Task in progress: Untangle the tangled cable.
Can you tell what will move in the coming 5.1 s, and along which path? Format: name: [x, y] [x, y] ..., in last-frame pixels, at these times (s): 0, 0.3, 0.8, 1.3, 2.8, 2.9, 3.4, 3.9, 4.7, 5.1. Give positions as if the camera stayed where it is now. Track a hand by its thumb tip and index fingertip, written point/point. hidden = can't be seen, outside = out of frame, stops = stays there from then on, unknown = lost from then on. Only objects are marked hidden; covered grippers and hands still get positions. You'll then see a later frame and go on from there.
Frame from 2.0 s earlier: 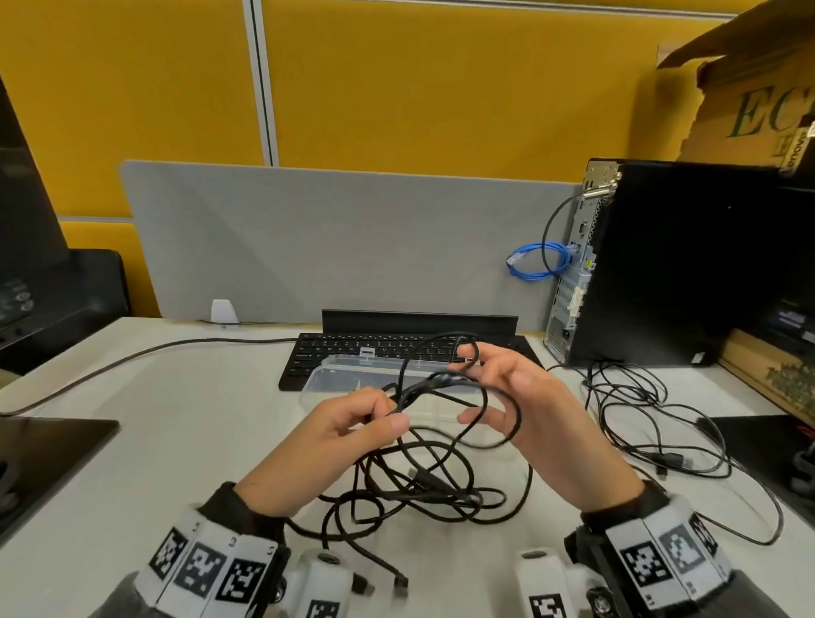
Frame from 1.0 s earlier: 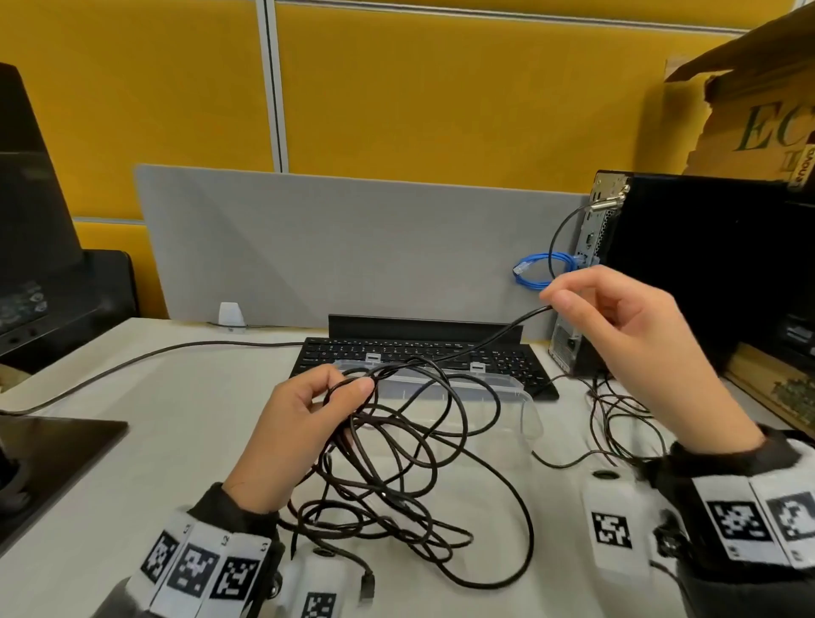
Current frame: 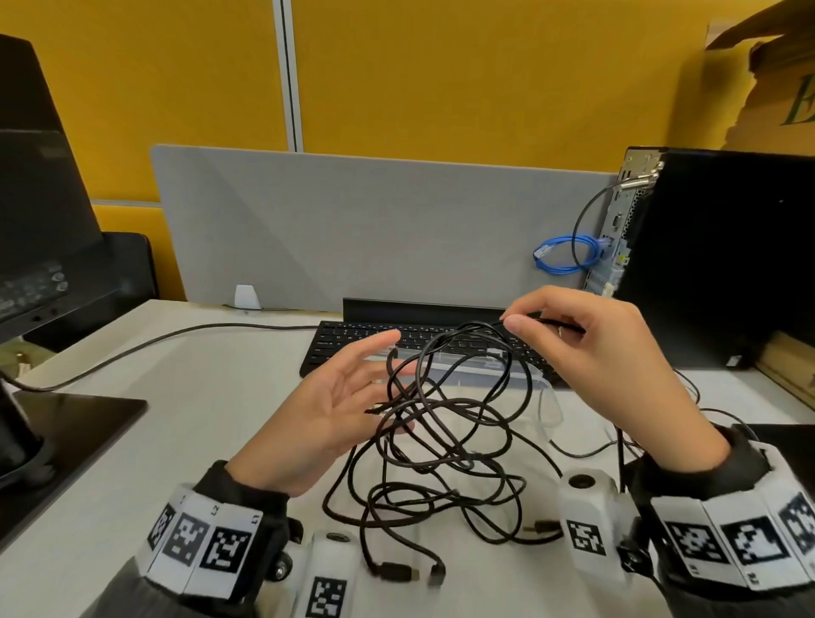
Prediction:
black cable: [446, 433] [464, 435] [481, 430] [499, 410] [527, 462] [535, 471] [510, 469] [517, 470] [522, 449] [531, 416]
left hand: [392, 426]/[402, 335] [424, 448]/[390, 393] [431, 418]/[415, 414] [449, 388]/[448, 353] [526, 375]/[500, 392] [527, 380]/[476, 388] [396, 277]/[389, 260] [346, 242]/[360, 285] [420, 498]/[410, 460] [435, 425]/[424, 438]
right hand: [508, 319]/[497, 321] [513, 315]/[508, 323] [532, 307]/[520, 322] [560, 287]/[552, 300] [513, 354]/[539, 387] [513, 361]/[542, 387] [513, 381]/[550, 395] [516, 378]/[548, 391] [554, 325]/[562, 344] [602, 276]/[595, 307]

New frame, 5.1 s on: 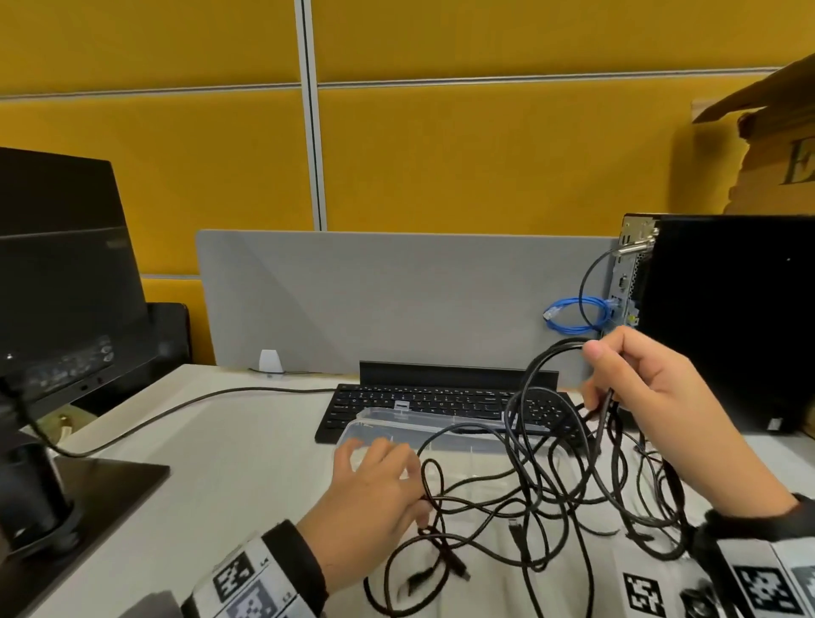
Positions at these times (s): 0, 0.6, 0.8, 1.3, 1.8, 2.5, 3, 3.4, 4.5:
black cable: [535, 491] [513, 474] [496, 479] [461, 480] [500, 489] [480, 516] [488, 518] [496, 511] [477, 518]
left hand: [440, 498]/[432, 512] [434, 457]/[409, 484] [424, 447]/[410, 477] [403, 429]/[396, 450] [422, 436]/[427, 464] [420, 426]/[405, 453] [413, 422]/[413, 452] [387, 330]/[403, 393] [528, 408]/[520, 422]
right hand: [591, 348]/[590, 377] [581, 365]/[577, 369] [549, 385]/[526, 374] [491, 449]/[501, 460] [714, 292]/[696, 298] [796, 236]/[749, 254] [595, 503]/[600, 484] [596, 350]/[589, 374] [517, 393]/[537, 399]

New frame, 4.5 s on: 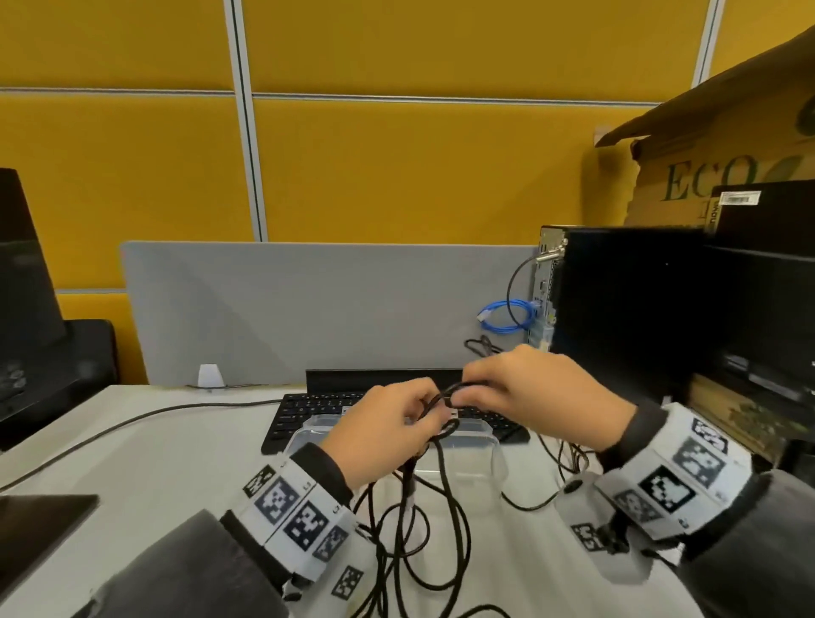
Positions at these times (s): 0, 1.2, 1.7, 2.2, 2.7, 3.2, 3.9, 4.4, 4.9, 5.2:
black cable: [414, 503] [411, 515] [365, 528] [352, 522] [349, 531] [345, 530] [351, 544] [357, 543] [324, 502] [306, 498]
thin black cable: hidden [522, 512] [589, 337] [517, 479] [532, 478] [587, 466] [535, 459] stops
thick black cable: hidden hidden hidden hidden hidden hidden hidden hidden [442, 360] [457, 348]
left hand: [456, 401]/[450, 415] [409, 409]/[428, 410] [379, 428]/[377, 441] [334, 405]/[340, 418] [321, 415]/[330, 422] [324, 420]/[334, 428] [335, 430]/[332, 431] [340, 444]/[332, 443] [310, 434]/[308, 442] [293, 426]/[281, 428]
right hand: [446, 388]/[465, 393] [422, 418]/[422, 429] [630, 250]/[617, 264] [456, 378]/[448, 366] [503, 473]/[511, 470] [582, 439]/[566, 427] [357, 451]/[354, 459] [369, 459]/[382, 482] [523, 322]/[540, 335] [618, 269]/[623, 290]

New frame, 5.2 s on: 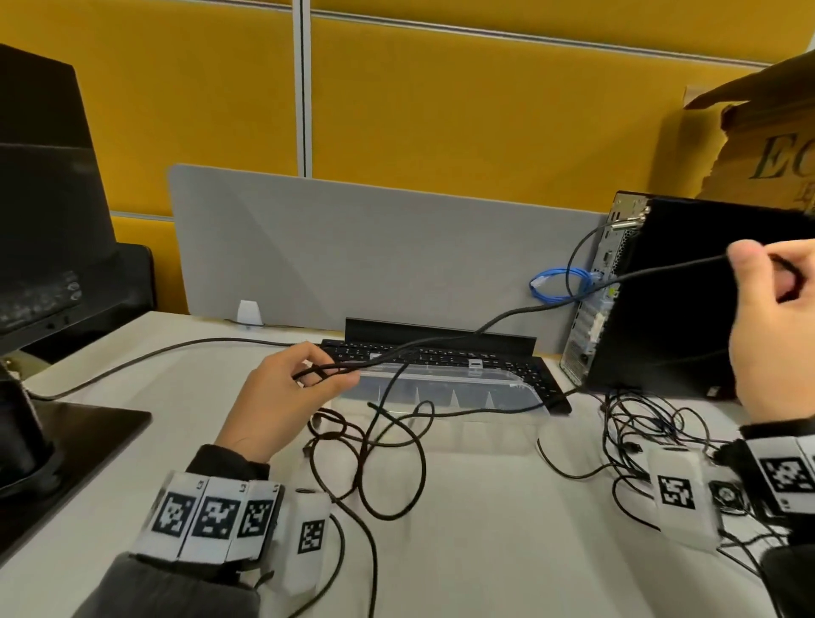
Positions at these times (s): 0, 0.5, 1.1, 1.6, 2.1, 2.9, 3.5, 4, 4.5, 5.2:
black cable: [369, 440] [360, 445] [364, 434] [364, 444] [359, 449] [420, 456] [454, 450] [422, 466] stops
thick black cable: [548, 307] [502, 373] [488, 371] [509, 433] [511, 431] [549, 313] [601, 313] [493, 431] [590, 339] [511, 307]
left hand: [359, 368]/[345, 369] [323, 338]/[330, 349] [321, 338]/[327, 341] [322, 346]/[318, 346] [300, 377]/[333, 330] [385, 360]/[405, 375] [459, 410]/[467, 437] [417, 356]/[437, 370] [349, 349]/[356, 367] [361, 356]/[360, 389]
right hand: [752, 237]/[747, 262] [519, 396]/[517, 449] [407, 424]/[406, 411] [706, 277]/[702, 284] [665, 275]/[654, 275] [755, 250]/[741, 243] [727, 283]/[700, 268] [473, 483]/[452, 472] [753, 340]/[759, 356] [642, 274]/[632, 289]

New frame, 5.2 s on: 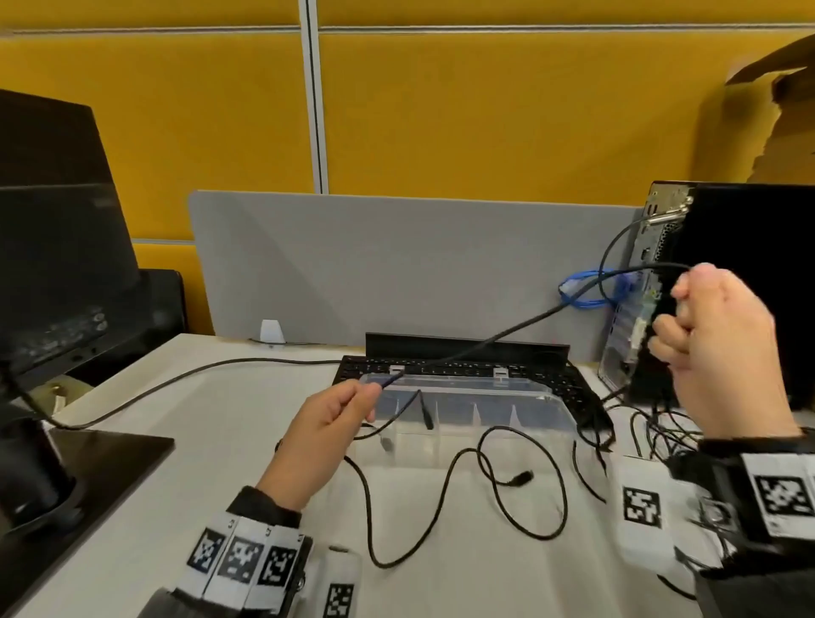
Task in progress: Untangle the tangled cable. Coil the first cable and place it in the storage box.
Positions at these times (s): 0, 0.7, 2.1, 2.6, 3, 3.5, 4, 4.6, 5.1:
black cable: [439, 497] [439, 497] [439, 497] [439, 497] [448, 486] [444, 486] [475, 366] [547, 260] [505, 390]
thick black cable: [535, 319] [537, 301] [498, 350] [584, 337] [663, 439] stops
left hand: [372, 381]/[371, 416] [430, 419]/[432, 432] [431, 423]/[424, 423] [399, 410]/[372, 430] [366, 396]/[359, 384] [392, 401]/[396, 414] [450, 289]/[421, 315] [431, 295]/[418, 318] [502, 320]/[497, 351]
right hand: [687, 276]/[676, 296] [496, 349]/[512, 389] [439, 428]/[469, 429] [627, 297]/[689, 340] unknown

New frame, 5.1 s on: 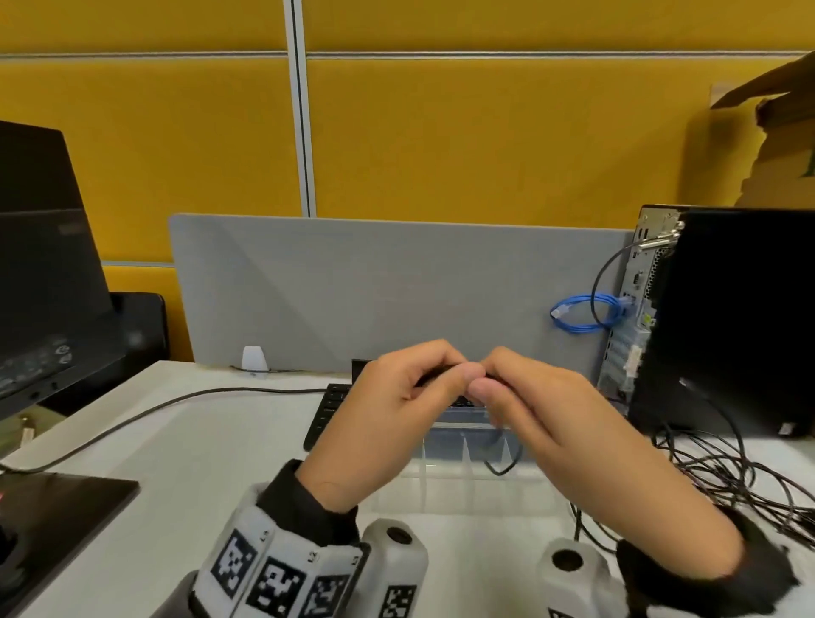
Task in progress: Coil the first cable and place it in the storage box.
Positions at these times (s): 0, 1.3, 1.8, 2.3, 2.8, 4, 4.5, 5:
black cable: [490, 440] [450, 373] [355, 332] [397, 285] [508, 354] [462, 402] [459, 371] [457, 394]
left hand: [484, 363]/[480, 396] [448, 341]/[490, 360] [190, 284]/[219, 284] [241, 290]/[256, 302] [404, 315]/[428, 367] [454, 393]/[412, 432] [408, 336]/[398, 387] [459, 353]/[512, 370]
right hand: [469, 386]/[469, 410] [440, 411]/[419, 431] [557, 418]/[566, 446] [691, 447]/[740, 429] [556, 334]/[526, 310] [484, 403]/[482, 426] [539, 402]/[536, 335] [472, 379]/[447, 369]

